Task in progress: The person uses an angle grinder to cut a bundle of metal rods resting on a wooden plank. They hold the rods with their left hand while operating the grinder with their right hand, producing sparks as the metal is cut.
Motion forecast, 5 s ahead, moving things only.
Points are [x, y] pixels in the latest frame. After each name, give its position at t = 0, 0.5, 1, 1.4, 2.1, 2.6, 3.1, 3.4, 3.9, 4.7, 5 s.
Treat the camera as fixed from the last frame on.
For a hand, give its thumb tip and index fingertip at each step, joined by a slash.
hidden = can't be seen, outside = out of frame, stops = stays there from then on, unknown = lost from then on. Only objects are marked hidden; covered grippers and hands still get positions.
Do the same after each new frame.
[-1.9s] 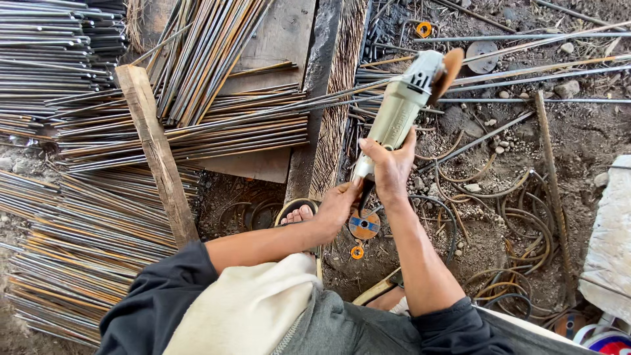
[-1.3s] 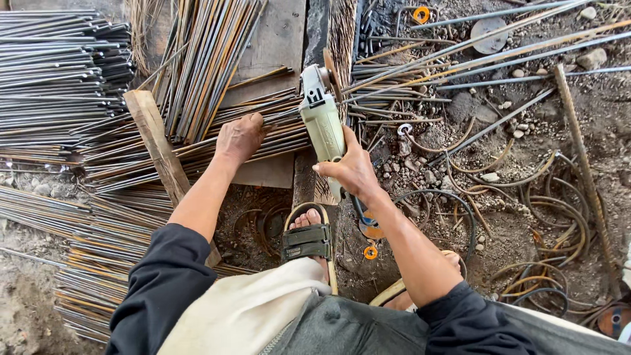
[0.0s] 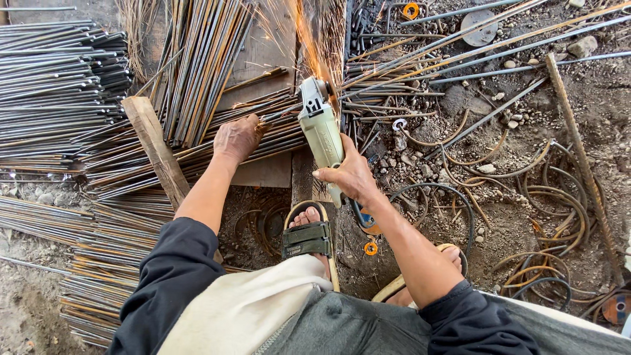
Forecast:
bundle of long metal rods: [424, 62] [420, 64] [426, 64] [431, 60] [432, 61] [433, 59] [438, 61] stops

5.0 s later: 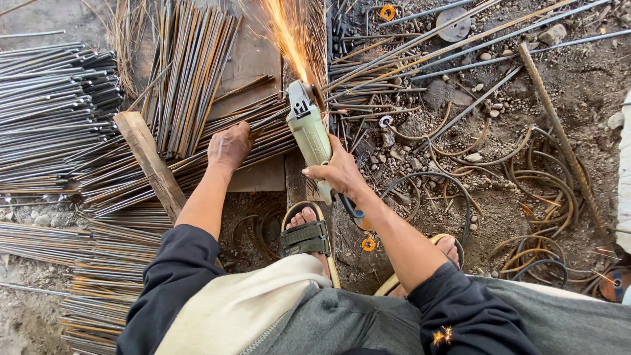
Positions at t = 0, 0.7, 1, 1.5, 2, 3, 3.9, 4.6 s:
bundle of long metal rods: [419, 56] [416, 57] [417, 59] [416, 58] [416, 60] [413, 60] [416, 58] [452, 29]

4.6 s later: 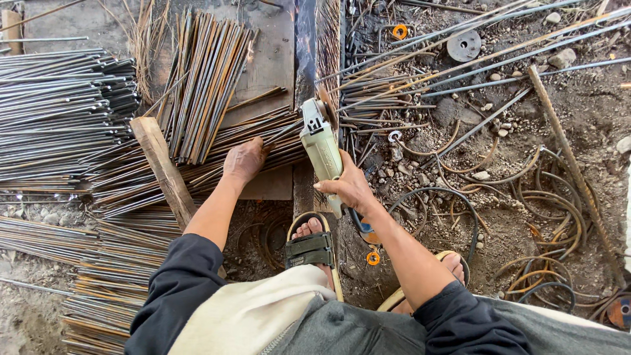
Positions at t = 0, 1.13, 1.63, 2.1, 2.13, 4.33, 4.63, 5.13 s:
pale green angle grinder: [321, 148] [491, 104] [506, 110] [613, 92] [622, 90] outside outside [600, 86]
bundle of long metal rods: [454, 59] [454, 59] [454, 59] [454, 59] [454, 59] [523, 18] [523, 8] [394, 72]
bunch of short metal rods: [276, 136] [207, 79] hidden hidden hidden hidden hidden hidden
single short rusty rod: hidden hidden [207, 79] outside outside hidden hidden hidden
left hand: [265, 150]/[258, 152] [208, 78]/[206, 85] [208, 80]/[204, 85] outside outside [412, 66]/[398, 77] [427, 43]/[409, 63] [268, 117]/[251, 132]
right hand: [311, 186]/[333, 151] [466, 190]/[474, 139] [483, 184]/[487, 142] [600, 180]/[563, 126] [608, 176]/[568, 120] outside/[596, 146] outside/[603, 125] [591, 167]/[558, 120]

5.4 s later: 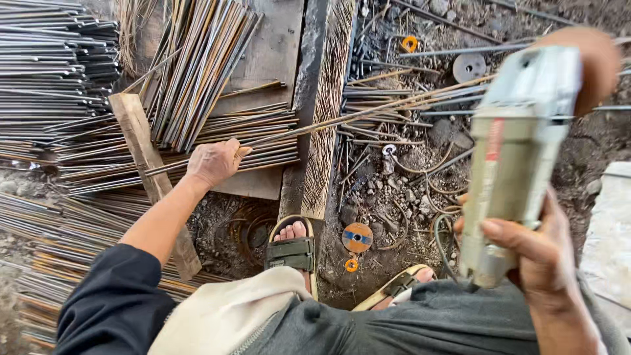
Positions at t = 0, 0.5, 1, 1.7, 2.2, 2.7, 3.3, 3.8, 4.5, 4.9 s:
pale green angle grinder: [518, 158] [349, 102] [312, 146] [312, 147] [312, 148] [315, 160] [312, 149] [316, 158] [312, 149] [316, 161]
bundle of long metal rods: [394, 107] [397, 98] [402, 99] [404, 99] [409, 98] [422, 98] [410, 97] [420, 97] [412, 99] [421, 96]
right hand: [486, 228]/[486, 178] [336, 162]/[357, 115] [303, 194]/[329, 151] [301, 186]/[326, 148] [301, 187]/[326, 149] [303, 198]/[329, 160] [301, 187]/[325, 151] [305, 197]/[330, 159] [300, 188]/[326, 151] [303, 200]/[329, 163]

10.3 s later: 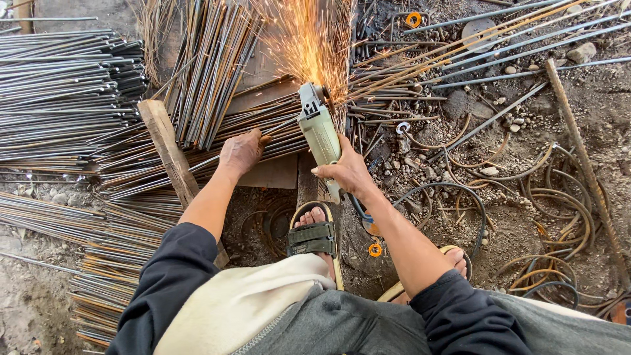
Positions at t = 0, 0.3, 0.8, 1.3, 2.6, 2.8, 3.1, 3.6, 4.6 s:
pale green angle grinder: [318, 133] [320, 133] [320, 135] [319, 134] [325, 141] [331, 132] [480, 100] [517, 138] [590, 86]
bundle of long metal rods: [424, 67] [424, 69] [423, 69] [427, 67] [471, 38] stops
bunch of short metal rods: hidden hidden hidden hidden [263, 146] [258, 147] [209, 71] [221, 65] hidden
left hand: [261, 142]/[256, 144] [261, 142]/[255, 144] [262, 142]/[255, 143] [261, 143]/[256, 144] [271, 146]/[263, 151] [270, 144]/[263, 151] [210, 74]/[206, 86] [221, 76]/[215, 70] outside/[335, 3]
right hand: [309, 173]/[333, 136] [309, 173]/[333, 136] [309, 174]/[333, 137] [308, 172]/[334, 136] [315, 185]/[340, 146] [323, 181]/[344, 139] [472, 165]/[468, 124] [519, 186]/[502, 183] [579, 151]/[547, 122]

